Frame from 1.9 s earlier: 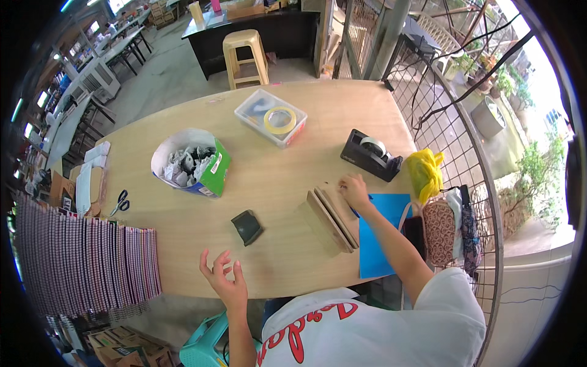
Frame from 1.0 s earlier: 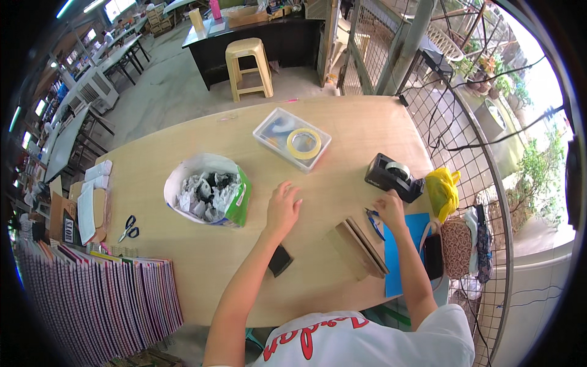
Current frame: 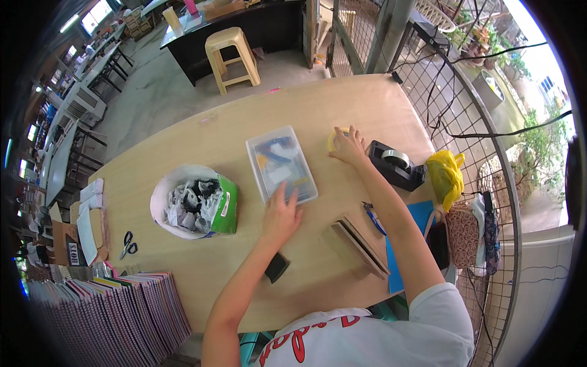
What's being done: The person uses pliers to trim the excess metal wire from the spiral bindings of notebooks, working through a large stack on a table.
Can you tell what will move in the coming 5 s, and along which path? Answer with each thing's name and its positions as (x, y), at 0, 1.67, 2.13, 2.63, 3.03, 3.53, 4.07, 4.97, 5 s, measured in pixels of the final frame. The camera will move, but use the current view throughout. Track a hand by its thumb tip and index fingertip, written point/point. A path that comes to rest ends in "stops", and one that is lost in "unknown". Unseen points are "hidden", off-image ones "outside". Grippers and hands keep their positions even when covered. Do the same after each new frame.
clear plastic lid: (281, 165) (266, 125) (265, 120) (269, 120) hidden hidden hidden hidden hidden
blue-handled pliers with white label: hidden (261, 147) (332, 149) (338, 167) stops
left hand: (298, 208)/(295, 189) (278, 85)/(266, 94) (277, 80)/(263, 92) (279, 86)/(274, 90) (288, 86)/(275, 95) stops
right hand: (329, 156)/(337, 129) (275, 155)/(272, 153) (341, 139)/(338, 138) (299, 181)/(293, 167) (288, 187)/(293, 155) (301, 156)/(296, 152) (299, 158)/(299, 156) (301, 152)/(296, 143) (303, 152)/(297, 142)

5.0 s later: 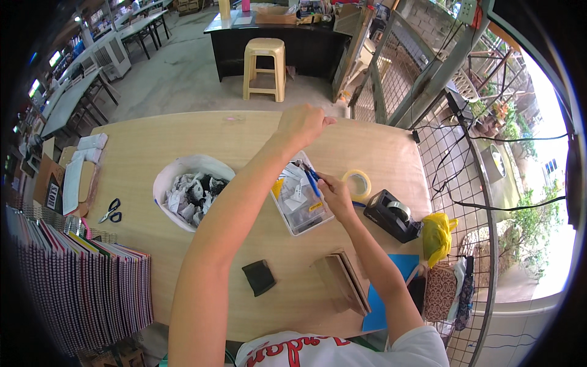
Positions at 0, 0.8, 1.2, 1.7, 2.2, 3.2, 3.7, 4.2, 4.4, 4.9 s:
clear plastic lid: hidden hidden (297, 178) (299, 189) (299, 189) (298, 188) (301, 191) stops
blue-handled pliers: (369, 256) (369, 256) (369, 256) (369, 256) (369, 256) (369, 256) (368, 257) (399, 252) (414, 253) (416, 265)
blue-handled pliers: (313, 179) (349, 193) (351, 219) (342, 230) (352, 218) (368, 216) (370, 248) (400, 250) (414, 252) (419, 256)
left hand: (335, 120)/(317, 123) (338, 126)/(319, 127) (337, 195)/(329, 181) (319, 228)/(324, 206) (316, 224)/(322, 205) (292, 219)/(266, 201) (324, 229)/(327, 208) (318, 236)/(329, 219) (342, 230)/(347, 216) (369, 252)/(370, 250)
right hand: (322, 182)/(319, 172) (346, 194)/(338, 193) (359, 214)/(359, 215) (348, 229)/(350, 225) (357, 213)/(362, 211) (357, 220)/(362, 212) (362, 265)/(370, 255) (396, 262)/(404, 255) (406, 259)/(414, 258) (418, 255)/(422, 258)

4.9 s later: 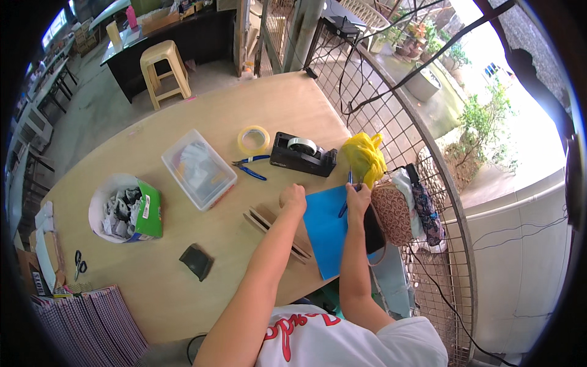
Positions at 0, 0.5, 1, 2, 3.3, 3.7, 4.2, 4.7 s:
blue-handled pliers: (349, 195) (355, 198) (133, 184) (124, 210) stops
blue-handled pliers: (350, 184) (359, 195) (151, 189) (188, 294) (155, 346) (147, 349) stops
left hand: (295, 199)/(296, 198) (280, 170)/(276, 170) (119, 215)/(108, 205) (174, 335)/(164, 335) (154, 360)/(147, 361) (145, 359)/(143, 357) stops
right hand: (349, 184)/(355, 186) (365, 203)/(366, 201) (140, 197)/(144, 182) (188, 305)/(189, 296) (160, 348)/(152, 340) (153, 348)/(144, 342) (152, 347)/(143, 341) (148, 344)/(144, 340)

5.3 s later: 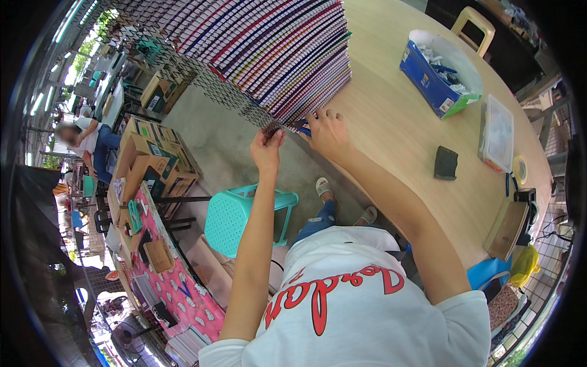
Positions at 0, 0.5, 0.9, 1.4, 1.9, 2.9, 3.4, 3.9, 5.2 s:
blue-handled pliers: (301, 128) (296, 127) (292, 127) (293, 125) (292, 125) (291, 125) (289, 123) (295, 124) (284, 125)
bunch of black spiral wire offcuts: (270, 132) (269, 132) (269, 132) (267, 132) (267, 131) (265, 130) (263, 130) (265, 130) (257, 127)
left hand: (280, 132)/(275, 126) (279, 133)/(275, 126) (277, 131)/(274, 126) (275, 132)/(272, 126) (275, 130)/(271, 125) (273, 131)/(269, 125) (272, 130)/(267, 124) (272, 129)/(266, 122) (266, 128)/(261, 124)
right hand: (303, 132)/(312, 119) (307, 129)/(307, 121) (306, 129)/(308, 128) (307, 126)/(307, 118) (306, 126)/(306, 117) (305, 125)/(305, 116) (304, 127)/(304, 126) (309, 125)/(309, 115) (298, 128)/(297, 115)

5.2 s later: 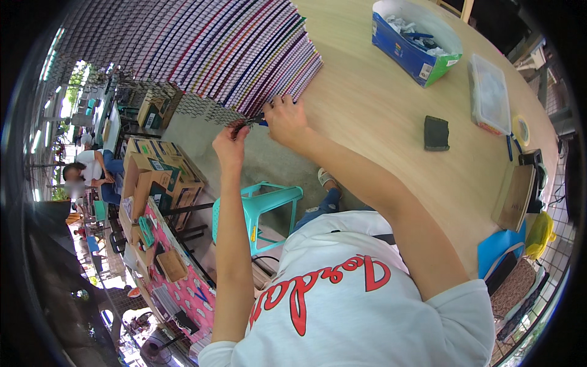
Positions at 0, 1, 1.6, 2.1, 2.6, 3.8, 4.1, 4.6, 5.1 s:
blue-handled pliers: (260, 120) (270, 117) (266, 117) (264, 116) (268, 110) (262, 113) stops
right hand: (275, 121)/(271, 109) (284, 117)/(279, 105) (281, 121)/(281, 115) (277, 113)/(274, 102) (280, 110)/(277, 100) (274, 111)/(269, 98) stops

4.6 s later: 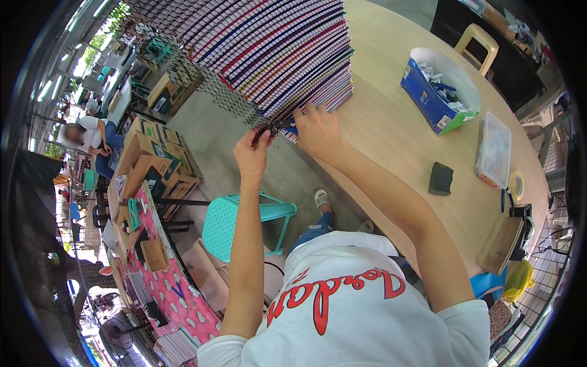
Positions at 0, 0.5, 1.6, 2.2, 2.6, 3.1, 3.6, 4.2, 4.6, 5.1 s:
blue-handled pliers: (289, 128) (288, 129) (292, 125) (458, 180) (455, 167) (316, 126) (298, 120) (292, 118) (294, 120) (288, 116)
bunch of black spiral wire offcuts: (260, 136) (260, 135) (259, 134) (436, 71) hidden hidden hidden hidden hidden hidden
left hand: (268, 131)/(267, 128) (267, 130)/(266, 129) (265, 129)/(265, 127) (440, 71)/(439, 70) (441, 62)/(425, 47) (266, 138)/(244, 129) (263, 124)/(260, 123) stops
right hand: (302, 130)/(303, 119) (302, 128)/(303, 122) (304, 131)/(307, 125) (474, 178)/(456, 163) (456, 162)/(447, 154) (324, 134)/(327, 115) (308, 119)/(307, 107) (303, 118)/(303, 112) (304, 122)/(306, 108) (300, 118)/(300, 112)

